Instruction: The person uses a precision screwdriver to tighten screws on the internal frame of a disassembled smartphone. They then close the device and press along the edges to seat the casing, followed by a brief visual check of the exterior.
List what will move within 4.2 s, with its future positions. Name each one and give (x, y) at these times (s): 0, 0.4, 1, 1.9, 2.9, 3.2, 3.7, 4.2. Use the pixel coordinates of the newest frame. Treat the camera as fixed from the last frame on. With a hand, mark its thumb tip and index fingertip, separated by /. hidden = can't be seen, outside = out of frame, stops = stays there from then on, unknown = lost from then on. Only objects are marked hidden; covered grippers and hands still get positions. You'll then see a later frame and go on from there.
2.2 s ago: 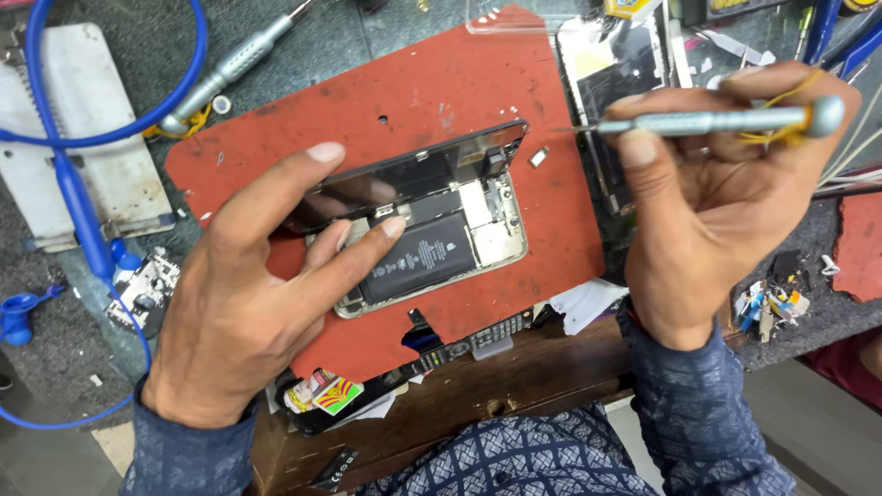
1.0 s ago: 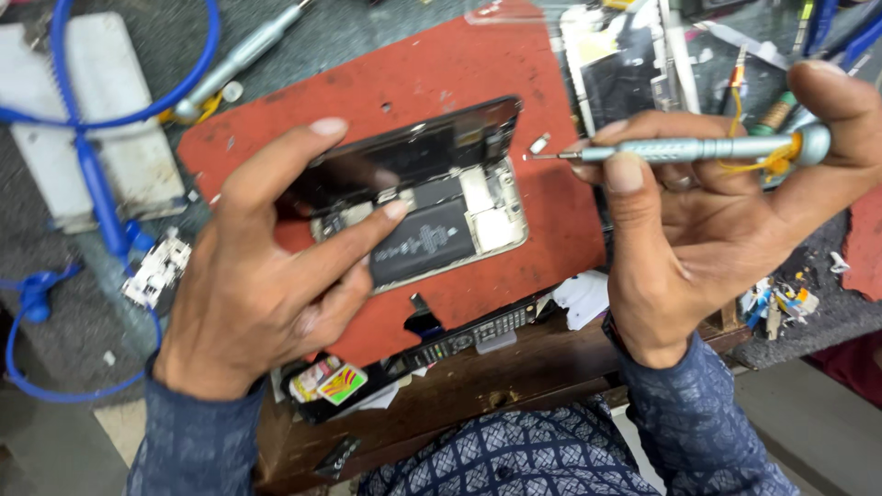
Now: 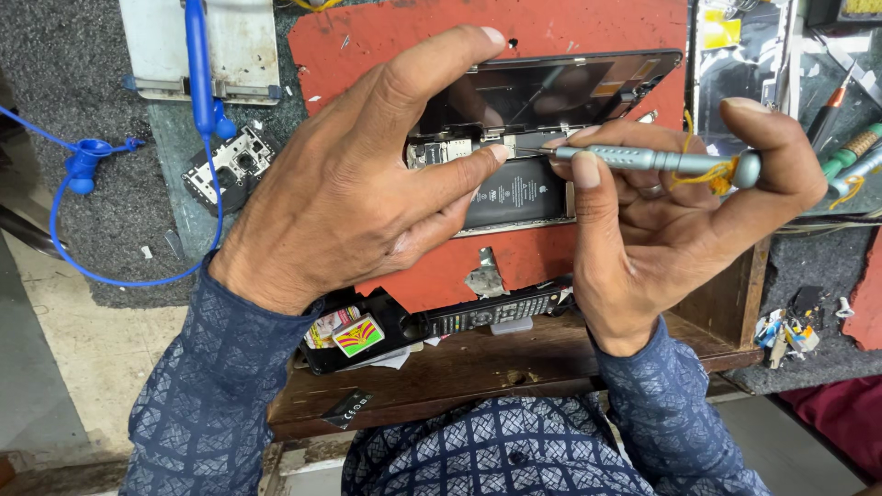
silver precision screwdriver with yellow band: (648, 161) (644, 167) (643, 168) (577, 124) (564, 133) (583, 132) (829, 111) (639, 204)
opened smartphone: (531, 149) (530, 153) (529, 149) (513, 151) (513, 154) (520, 156) (535, 147) (533, 144)
left hand: (478, 180)/(477, 173) (471, 183)/(474, 180) (471, 183)/(481, 168) (468, 183)/(465, 168) (475, 182)/(471, 160) (475, 187)/(490, 156) (478, 188)/(475, 151) (485, 183)/(459, 159)
right hand: (589, 147)/(708, 141) (584, 155)/(704, 147) (580, 170)/(697, 154) (624, 113)/(663, 36) (569, 146)/(591, 75) (595, 155)/(632, 72) (864, 145)/(825, 109) (606, 181)/(759, 167)

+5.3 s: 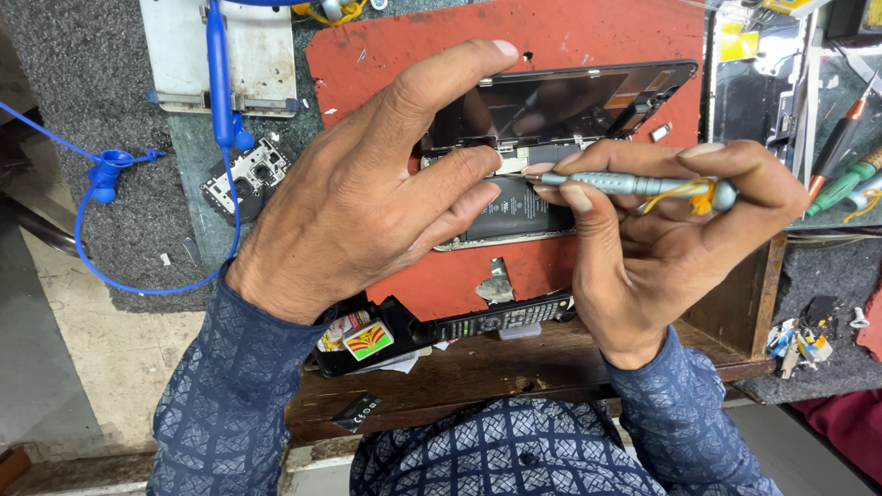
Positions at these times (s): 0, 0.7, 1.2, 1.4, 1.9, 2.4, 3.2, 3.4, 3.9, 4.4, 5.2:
silver precision screwdriver with yellow band: (627, 185) (630, 168) (629, 166) (632, 167) (643, 172) (634, 176) (632, 171) (635, 172) outside (808, 138) (760, 215)
left hand: (496, 197)/(478, 169) (501, 197)/(478, 170) (498, 197)/(480, 169) (497, 196)/(480, 169) (498, 196)/(477, 166) (498, 198)/(478, 166) (496, 195)/(485, 163) (498, 197)/(485, 163) (496, 196)/(487, 156) (481, 200)/(476, 170) (509, 209)/(498, 183)
right hand: (578, 171)/(668, 175) (583, 157)/(684, 149) (586, 151)/(683, 147) (584, 153)/(681, 150) (592, 162)/(692, 157) (587, 158)/(669, 172) (590, 157)/(668, 165) (592, 158)/(671, 163) (792, 146)/outside (754, 112)/(874, 134) (718, 187)/(833, 205)

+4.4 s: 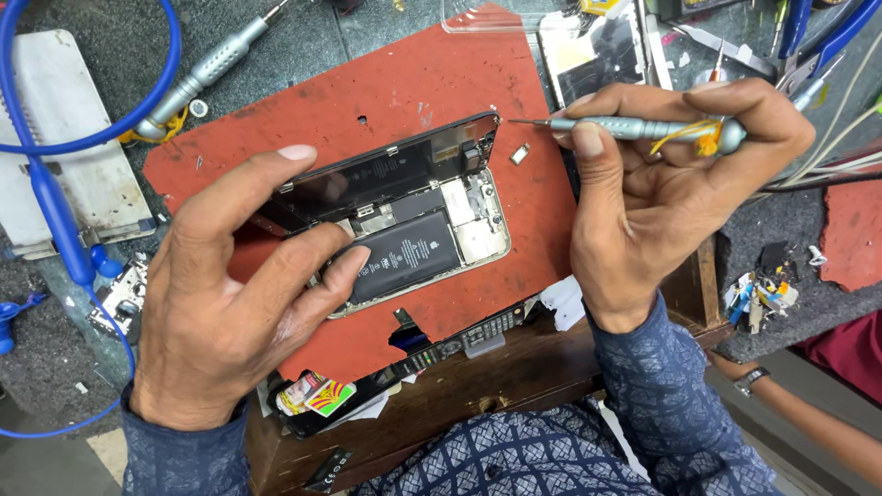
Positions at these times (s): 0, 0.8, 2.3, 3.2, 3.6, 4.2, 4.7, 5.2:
silver precision screwdriver with yellow band: (637, 130) (593, 225) (496, 244) (467, 224) (465, 228) (484, 257) stops
opened smartphone: (400, 220) (401, 219) (389, 217) stops
left hand: (359, 259)/(335, 238) (379, 266)/(354, 249) (378, 265)/(346, 247) (375, 255)/(332, 226) stops
right hand: (587, 113)/(687, 116) (555, 204)/(644, 207) (454, 234)/(529, 239) (435, 203)/(499, 205) (431, 210)/(493, 215) (450, 232)/(510, 257) stops

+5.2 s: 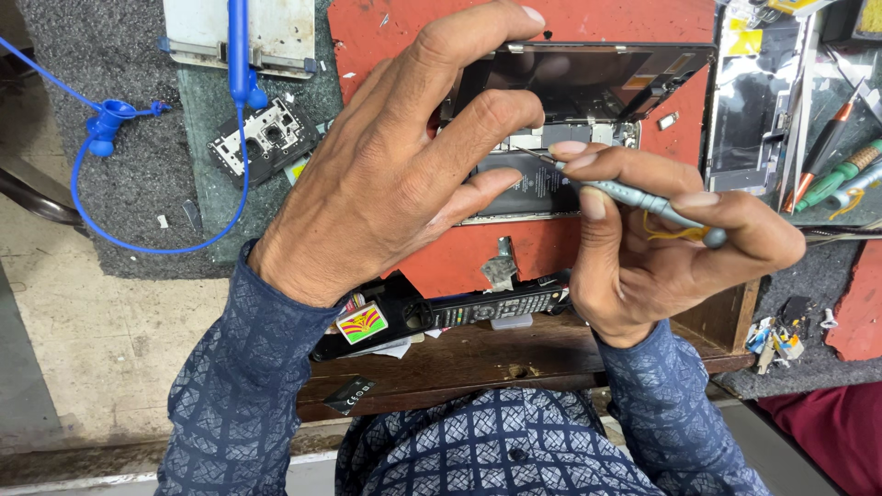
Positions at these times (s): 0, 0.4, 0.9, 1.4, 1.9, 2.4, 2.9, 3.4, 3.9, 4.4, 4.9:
silver precision screwdriver with yellow band: (642, 201) (629, 196) (635, 195) (632, 194) (630, 192) (664, 196) outside outside (671, 258) (641, 246) (640, 241)
long metal tweezers: (798, 118) (798, 118) (798, 118) (798, 118) (798, 118) (798, 118) (798, 118) outside (643, 218) (620, 203) (619, 199)
left hand: (504, 183)/(511, 125) (506, 178)/(515, 125) (504, 179)/(512, 126) (506, 177)/(514, 123) (506, 177)/(515, 123) (507, 180)/(517, 118) (499, 184)/(512, 114) (508, 176)/(518, 105) (514, 177)/(531, 100) (516, 176)/(528, 109) (514, 176)/(529, 109)
right hand: (600, 176)/(684, 199) (590, 175)/(673, 194) (596, 174)/(679, 193) (591, 175)/(673, 193) (589, 173)/(671, 195) (632, 170)/(728, 171) (844, 161)/(868, 144) (821, 196)/(869, 196) (581, 187)/(603, 181) (558, 178)/(578, 166) (557, 173)/(575, 162)

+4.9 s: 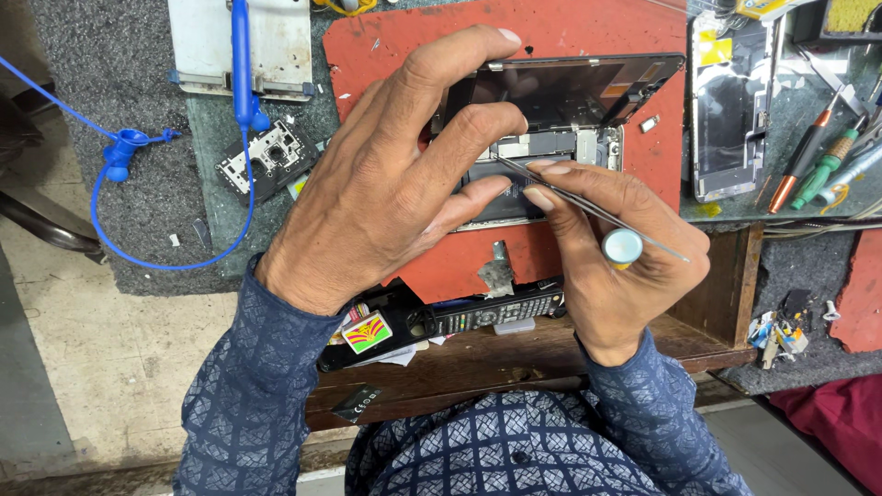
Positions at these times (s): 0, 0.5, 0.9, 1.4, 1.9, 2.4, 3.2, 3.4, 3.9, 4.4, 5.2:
silver precision screwdriver with yellow band: (622, 247) (681, 242) (723, 275) (744, 270) outside (769, 238) (660, 222) (654, 219) (637, 201) (630, 195) (627, 199)
long metal tweezers: (593, 209) (642, 204) (687, 232) (749, 239) (814, 87) stops
left hand: (499, 191)/(504, 129) (496, 197)/(503, 127) (492, 193)/(495, 132) (496, 192)/(489, 132) (491, 188)/(487, 131) (489, 190)/(492, 133) (500, 195)/(496, 138) (499, 198)/(497, 140) (508, 199)/(507, 154) (505, 200)/(502, 164) (510, 205)/(504, 167)
right hand: (540, 186)/(554, 175) (580, 179)/(601, 170) (610, 206)/(634, 197) (662, 205)/(682, 193) (838, 131)/(844, 111) (729, 201)/(737, 197) (623, 213)/(712, 214) (619, 209)/(705, 211) (595, 196)/(687, 191) (587, 191)/(679, 186) (588, 193)/(682, 186)

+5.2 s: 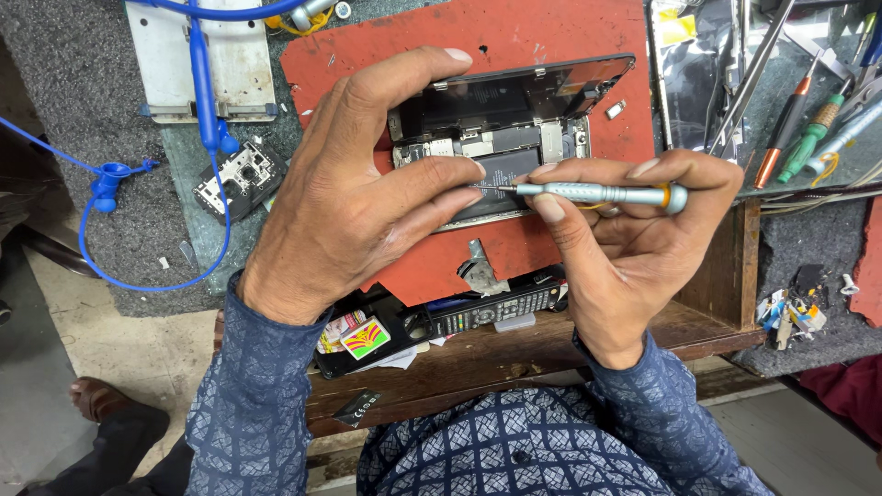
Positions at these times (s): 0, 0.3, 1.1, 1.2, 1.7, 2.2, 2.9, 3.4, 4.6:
silver precision screwdriver with yellow band: (595, 193) (625, 186) (581, 158) (580, 157) (536, 143) (521, 156) (508, 143) (503, 141) (674, 134)
opened smartphone: (500, 141) (504, 140) (503, 141) (503, 141) (496, 152) (485, 148) (482, 149) (480, 150) (502, 142)
left hand: (478, 208)/(466, 171) (470, 209)/(468, 151) (481, 203)/(478, 128) (479, 203)/(478, 129) (476, 206)/(468, 124) stops
right hand: (558, 190)/(647, 176) (578, 177)/(679, 168) (539, 148)/(627, 128) (539, 146)/(618, 124) (532, 150)/(573, 86) (517, 151)/(509, 107) (522, 141)/(500, 96) (514, 145)/(505, 82) (621, 139)/(783, 92)

